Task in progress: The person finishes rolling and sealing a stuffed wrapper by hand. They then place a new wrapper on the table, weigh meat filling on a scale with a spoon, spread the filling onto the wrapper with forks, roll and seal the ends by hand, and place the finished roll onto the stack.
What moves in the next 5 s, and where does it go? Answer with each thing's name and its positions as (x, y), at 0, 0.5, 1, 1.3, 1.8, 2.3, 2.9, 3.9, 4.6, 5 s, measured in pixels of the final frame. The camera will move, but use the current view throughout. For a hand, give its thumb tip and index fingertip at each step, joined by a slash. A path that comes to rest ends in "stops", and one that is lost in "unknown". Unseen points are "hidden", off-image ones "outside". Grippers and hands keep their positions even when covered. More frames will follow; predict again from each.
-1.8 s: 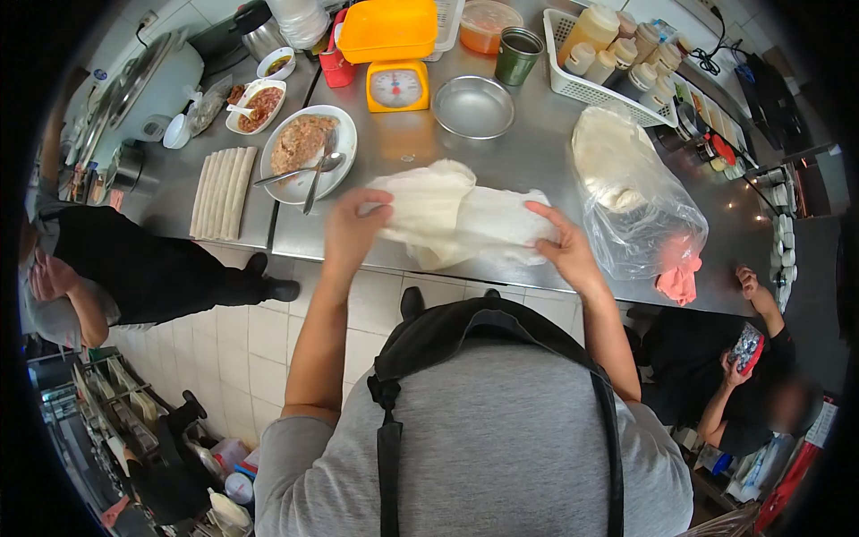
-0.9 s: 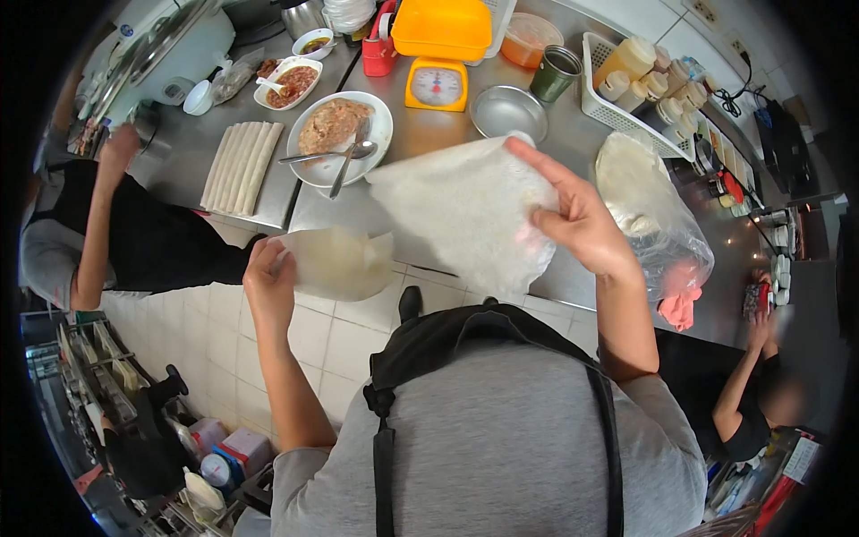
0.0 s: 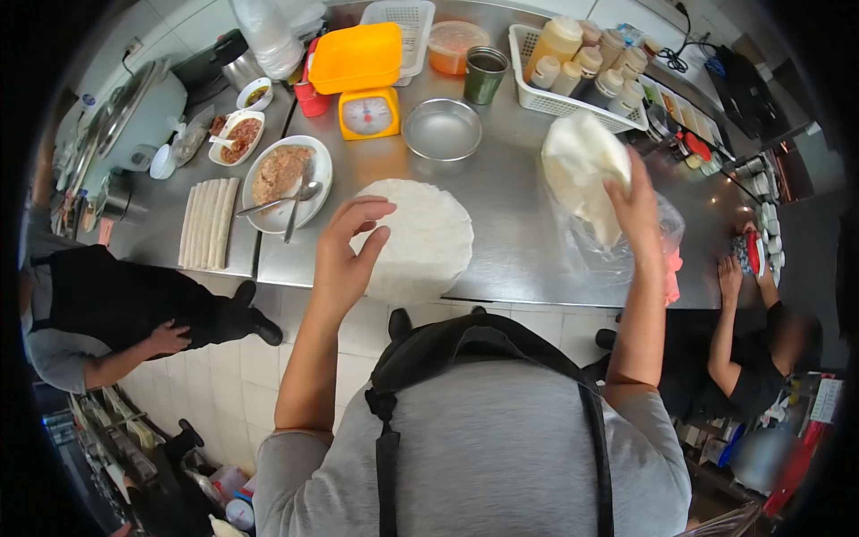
metal spoon: (283, 200) (283, 200) (285, 201) (290, 195) (301, 213) (306, 197) (274, 208) (277, 161) (285, 175) (289, 180)
metal fork: (297, 205) (297, 205) (297, 205) (299, 200) (303, 223) (312, 200) (325, 224) (392, 236) (392, 239) (377, 236)
left hand: (383, 232)/(390, 208) (396, 229)/(388, 191) (233, 212)/(226, 205) (258, 196)/(249, 196) (287, 245)/(288, 233) (294, 224)/(295, 212) (260, 247)/(262, 233) (268, 203)/(264, 174) (278, 204)/(277, 177) (277, 201)/(283, 179)
right hand: (606, 190)/(624, 158) (443, 263)/(441, 221) (312, 254)/(307, 243) (286, 215)/(289, 217) (299, 252)/(299, 245) (316, 240)/(313, 229) (339, 258)/(335, 261) (390, 280)/(383, 277) (396, 278)/(388, 274) (385, 275)/(377, 272)

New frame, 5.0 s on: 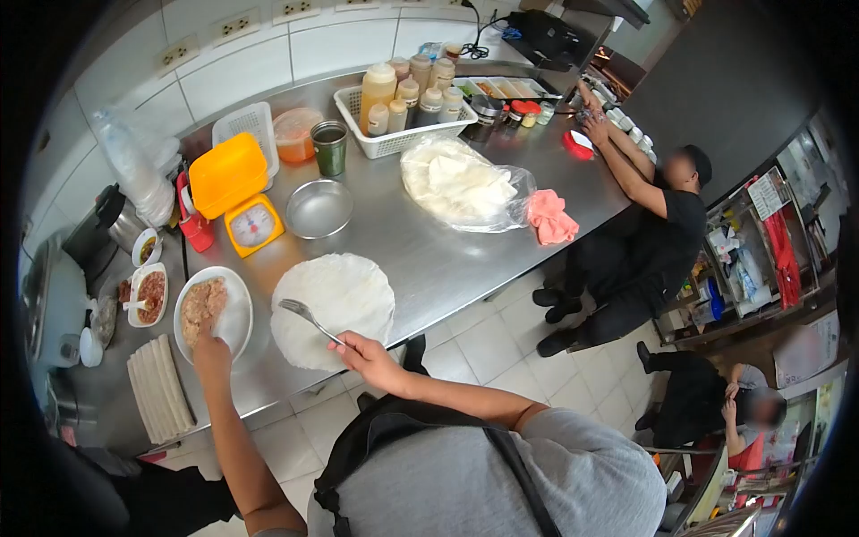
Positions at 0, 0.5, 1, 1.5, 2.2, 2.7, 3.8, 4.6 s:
metal spoon: (211, 315) (203, 304) (217, 318) (213, 327) (218, 332) (211, 345) (208, 337) (163, 340)
metal fork: (311, 321) (321, 310) (313, 315) (322, 318) (334, 319) (329, 319) (345, 322) (240, 340)
portion of minced meat filling: hidden hidden (220, 315) (225, 320) (227, 335) (222, 342) stops
left hand: (211, 337)/(206, 315) (210, 341)/(196, 311) (219, 357)/(212, 330) (213, 358)/(204, 336) (223, 373)/(219, 345) (220, 392)/(212, 360) (214, 382)/(209, 358) (195, 396)/(172, 366)
right hand: (337, 346)/(329, 348) (346, 342)/(337, 342) (342, 345)/(333, 345) (350, 346)/(341, 347) (363, 347)/(353, 346) (356, 345)/(348, 344) (371, 349)/(363, 347) (284, 342)/(264, 335)

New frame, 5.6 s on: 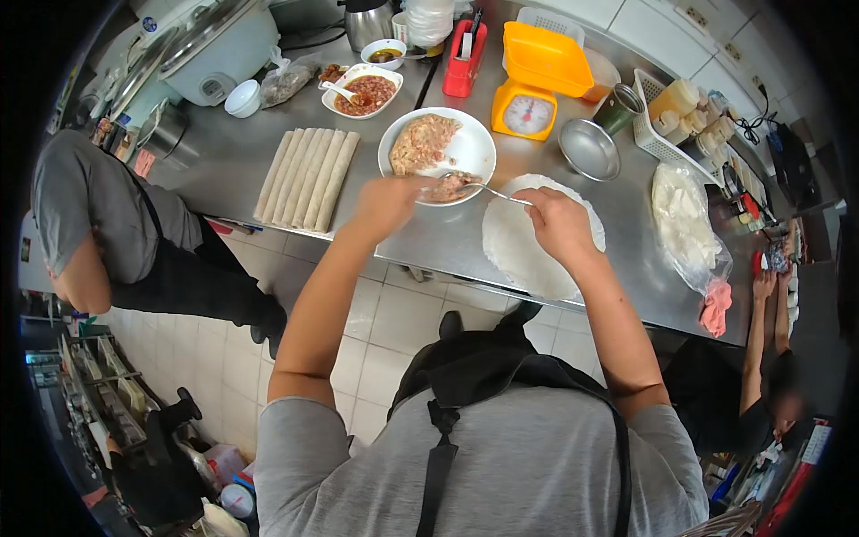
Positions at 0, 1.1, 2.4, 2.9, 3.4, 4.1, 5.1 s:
metal spoon: (436, 184) (432, 70) (540, 38) (535, 32) (531, 36) (537, 44) (527, 44)
metal fork: (495, 193) (626, 189) (653, 157) (618, 79) (577, 68) (587, 63) (591, 65)
portion of minced meat filling: (452, 188) (478, 71) (547, 58) (547, 58) (555, 56) (547, 59) (546, 60)
left hand: (414, 190)/(431, 178) (409, 89)/(422, 79) (512, 41)/(519, 36) (511, 45)/(520, 35) (515, 44)/(515, 40) (518, 47)/(520, 45) (513, 47)/(511, 44)
right hand: (529, 212)/(517, 200) (640, 219)/(639, 203) (677, 199)/(676, 184) (652, 113)/(640, 93) (610, 87)/(594, 73) (616, 75)/(608, 66) (626, 77)/(610, 67)

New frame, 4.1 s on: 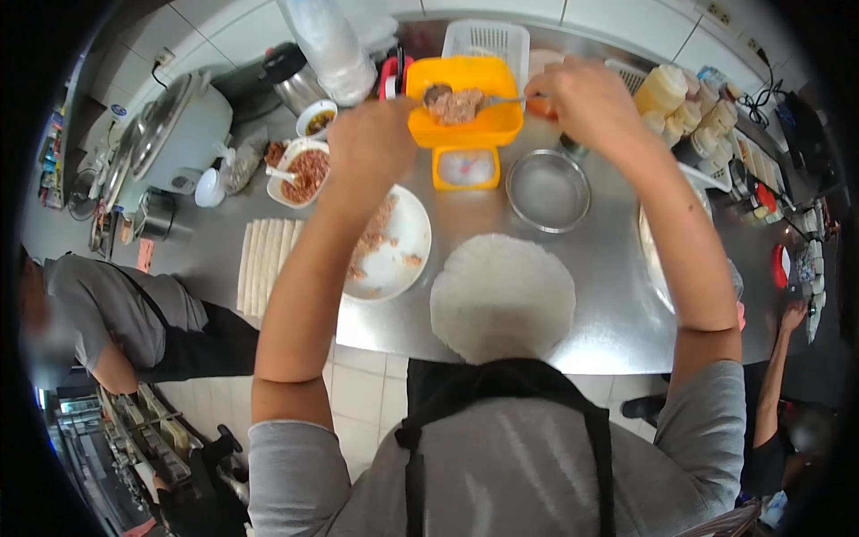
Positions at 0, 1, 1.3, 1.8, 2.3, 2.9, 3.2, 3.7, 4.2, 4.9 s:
metal spoon: (429, 98) (420, 101) (429, 117) (419, 103) (460, 305) (463, 329) (452, 323) (476, 333) (501, 327) (500, 333)
metal fork: (503, 101) (513, 98) (502, 98) (544, 83) (534, 327) (524, 338) (528, 339) (534, 349) (535, 342) (546, 349)
portion of minced meat filling: (456, 106) (457, 107) (460, 109) (464, 86) (492, 310) (488, 322) (492, 322) (499, 321) (500, 318) (506, 321)
left hand: (403, 115)/(411, 106) (400, 115)/(402, 106) (411, 119)/(407, 116) (385, 110)/(391, 104) (438, 318)/(445, 306) (431, 347)/(447, 336) (415, 340)/(437, 331) (432, 354)/(458, 339) (454, 346)/(480, 334) (452, 346)/(478, 336)
right hand: (547, 104)/(534, 95) (564, 102)/(540, 93) (551, 104)/(532, 93) (608, 95)/(584, 74) (571, 354)/(560, 340) (551, 383)/(538, 357) (557, 377)/(543, 352) (566, 386)/(552, 365) (562, 378)/(552, 357) (570, 390)/(561, 369)

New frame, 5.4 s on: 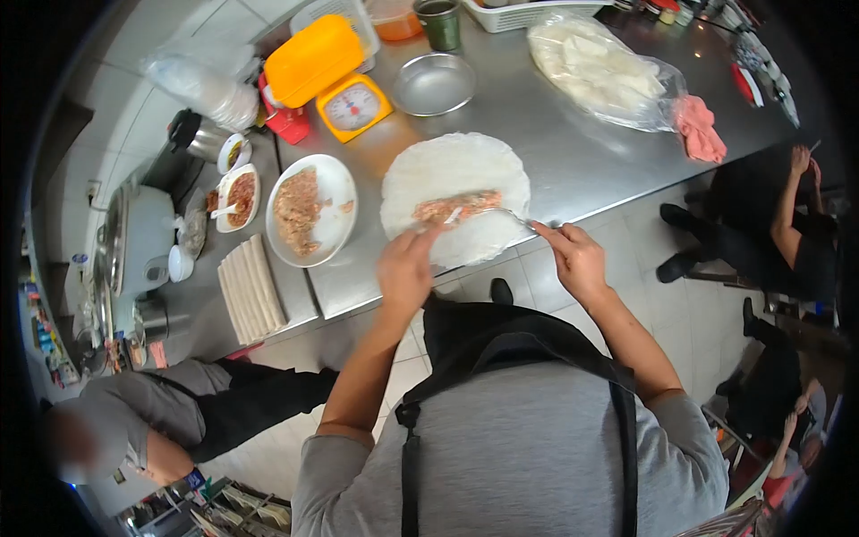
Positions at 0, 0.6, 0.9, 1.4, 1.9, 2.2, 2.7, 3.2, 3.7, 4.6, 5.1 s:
metal spoon: (454, 216) (464, 222) (461, 214) (459, 210) (464, 205) (437, 223) (465, 217) (479, 202) (461, 223) (464, 220) (467, 195)
metal fork: (511, 215) (518, 215) (509, 214) (519, 219) (540, 214) (505, 220) (522, 215) (522, 222) (535, 216) (509, 223) (539, 213)
portion of minced meat filling: (455, 207) (459, 208) (462, 205) (470, 205) (476, 206) (471, 207) (471, 206) (476, 205) stops
left hand: (422, 244)/(437, 226) (430, 255)/(449, 231) (428, 250)/(445, 224) (431, 249)/(446, 223) (431, 237)/(449, 217) (417, 247)/(429, 225) (436, 243)/(447, 228) (444, 234)/(463, 210) (430, 250)/(444, 232) (434, 249)/(447, 226) (421, 233)/(433, 209)
right hand: (557, 246)/(537, 224) (564, 245)/(546, 224) (551, 241)/(533, 222) (563, 246)/(546, 228) (579, 244)/(563, 224) (549, 246)/(527, 226) (562, 240)/(546, 222) (564, 244)/(547, 229) (573, 243)/(557, 224) (551, 240)/(534, 226) (571, 241)/(555, 225)

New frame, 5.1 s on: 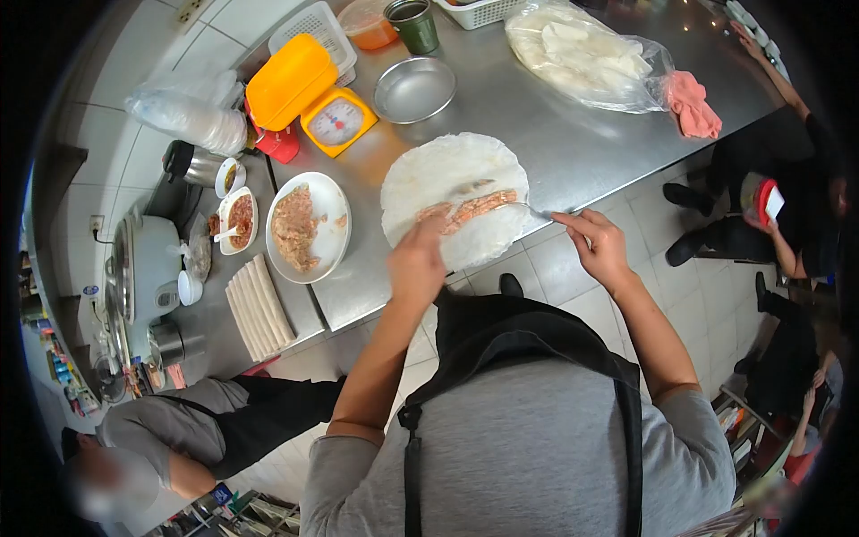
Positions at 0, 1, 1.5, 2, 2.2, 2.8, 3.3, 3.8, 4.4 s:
metal spoon: (456, 199) (409, 244) (409, 236) (416, 234) (427, 233) (456, 225) (460, 217) (434, 210) (425, 236)
metal fork: (532, 211) (471, 230) (482, 229) (481, 223) (488, 222) (520, 220) (520, 217) (524, 226) (517, 223)
portion of minced meat filling: (468, 209) (451, 218) (447, 219) (451, 215) (453, 215) (458, 214) (460, 213) (463, 213) (456, 215)
left hand: (414, 241)/(423, 216) (391, 276)/(401, 256) (388, 279)/(398, 251) (397, 265)/(408, 246) (405, 263)/(414, 246) (431, 248)/(439, 233) (436, 246)/(444, 229) (410, 248)/(419, 226) (402, 271)/(411, 248)
right hand: (566, 237)/(548, 221) (511, 248)/(493, 235) (526, 242)/(510, 231) (519, 233)/(502, 222) (526, 237)/(510, 226) (559, 242)/(545, 229) stops

